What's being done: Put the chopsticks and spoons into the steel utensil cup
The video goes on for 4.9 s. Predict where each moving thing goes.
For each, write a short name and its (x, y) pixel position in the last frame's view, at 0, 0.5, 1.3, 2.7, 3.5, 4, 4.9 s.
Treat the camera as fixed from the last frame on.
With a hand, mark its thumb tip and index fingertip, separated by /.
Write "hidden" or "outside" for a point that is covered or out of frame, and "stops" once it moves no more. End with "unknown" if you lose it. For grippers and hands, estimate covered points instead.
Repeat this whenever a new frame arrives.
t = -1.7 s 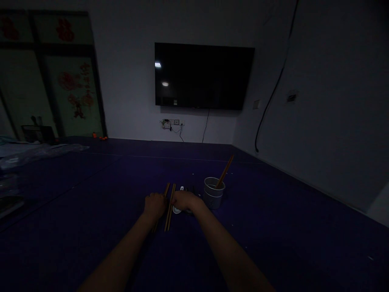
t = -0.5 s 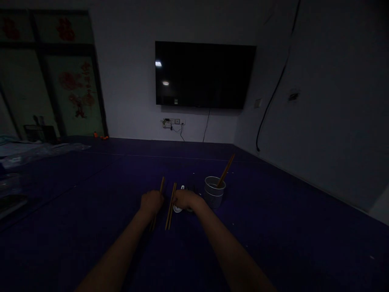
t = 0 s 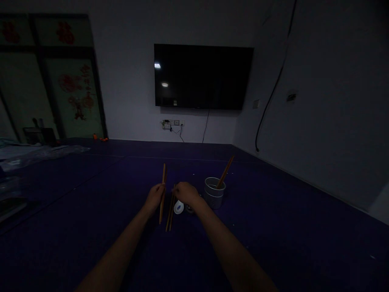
pair of wooden chopsticks: (163, 193) (172, 196) (237, 151) (228, 171) (227, 172) (227, 172) (224, 170)
left hand: (166, 183)/(165, 192) (173, 185)/(179, 191) (168, 190)/(167, 197) (170, 192)/(169, 200) stops
right hand: (173, 192)/(175, 196) (169, 179)/(173, 187) (234, 147)/(234, 154) (225, 171)/(229, 176) (224, 175)/(227, 180) (220, 172)/(226, 179) (220, 171)/(218, 173)

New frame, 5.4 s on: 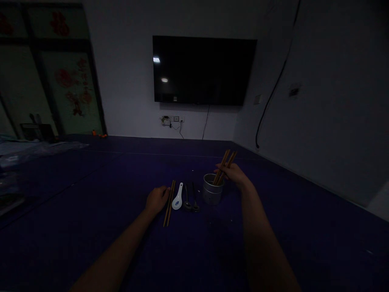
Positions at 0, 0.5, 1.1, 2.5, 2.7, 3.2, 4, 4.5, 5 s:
right hand: (217, 166)/(215, 167) (217, 166)/(215, 164) (216, 170)/(216, 166) (224, 161)/(226, 163) (225, 160)/(227, 163) (225, 161)/(225, 162) (244, 146)/(252, 148) (192, 190)/(189, 183) (176, 214)/(179, 214)

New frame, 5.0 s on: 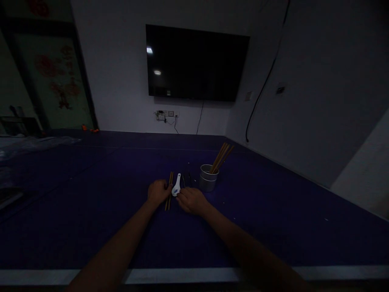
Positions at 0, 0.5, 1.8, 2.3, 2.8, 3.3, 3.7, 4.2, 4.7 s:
right hand: (177, 199)/(180, 199) (182, 190)/(181, 190) (182, 191)/(181, 191) stops

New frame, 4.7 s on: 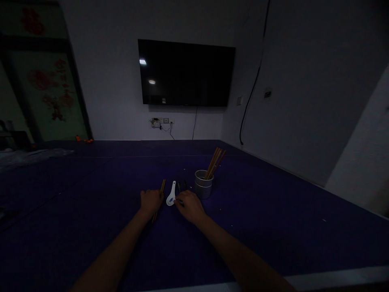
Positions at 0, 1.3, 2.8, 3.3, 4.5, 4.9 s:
pair of wooden chopsticks: (159, 200) (158, 199) (189, 185) (194, 182) (224, 166) (221, 169)
left hand: (163, 194)/(159, 199) (161, 196)/(157, 200) (178, 197)/(175, 197) (176, 196)/(175, 197) (174, 193)/(176, 184) (174, 194)/(176, 186)
right hand: (175, 202)/(174, 202) (174, 203)/(174, 203) (187, 185)/(185, 190) (192, 182)/(188, 187) (222, 168)/(220, 174) (217, 171)/(215, 175)

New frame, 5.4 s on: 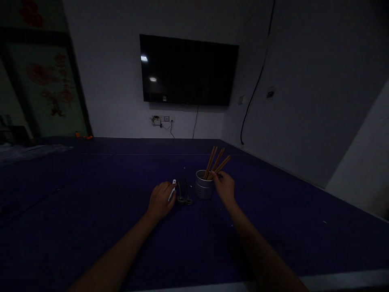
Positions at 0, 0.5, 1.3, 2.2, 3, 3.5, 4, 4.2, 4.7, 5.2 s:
left hand: (174, 193)/(177, 187) (174, 192)/(177, 188) (171, 190)/(172, 192) (170, 192)/(170, 194) (178, 196)/(171, 193) (175, 198)/(170, 197) (175, 201)/(170, 200) (175, 201)/(170, 201) (175, 200)/(170, 202) (173, 196)/(169, 194)
right hand: (212, 172)/(213, 178) (214, 172)/(213, 178) (216, 172)/(213, 180) (212, 172)/(210, 185) (209, 178)/(204, 176) (178, 203)/(177, 203) stops

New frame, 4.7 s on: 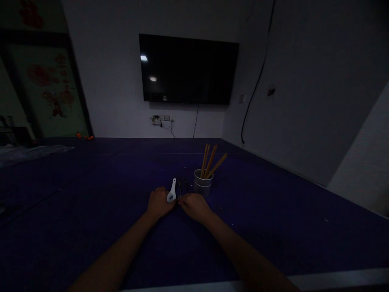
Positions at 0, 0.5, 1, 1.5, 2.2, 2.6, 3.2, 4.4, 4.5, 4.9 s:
white ceramic spoon: (173, 191) (171, 186) (188, 189) (211, 173) (211, 174) stops
left hand: (175, 200)/(170, 201) (173, 195)/(169, 193) (182, 200)/(185, 186) (176, 191)/(176, 176) (175, 191)/(176, 178) (175, 191)/(176, 179) (175, 192)/(176, 181) (176, 193)/(178, 182) stops
right hand: (181, 203)/(180, 206) (179, 202)/(179, 204) (194, 180)/(189, 179) (218, 170)/(213, 171) (216, 170)/(213, 174) (215, 172)/(212, 176) (210, 175)/(210, 181) (209, 176)/(208, 179) stops

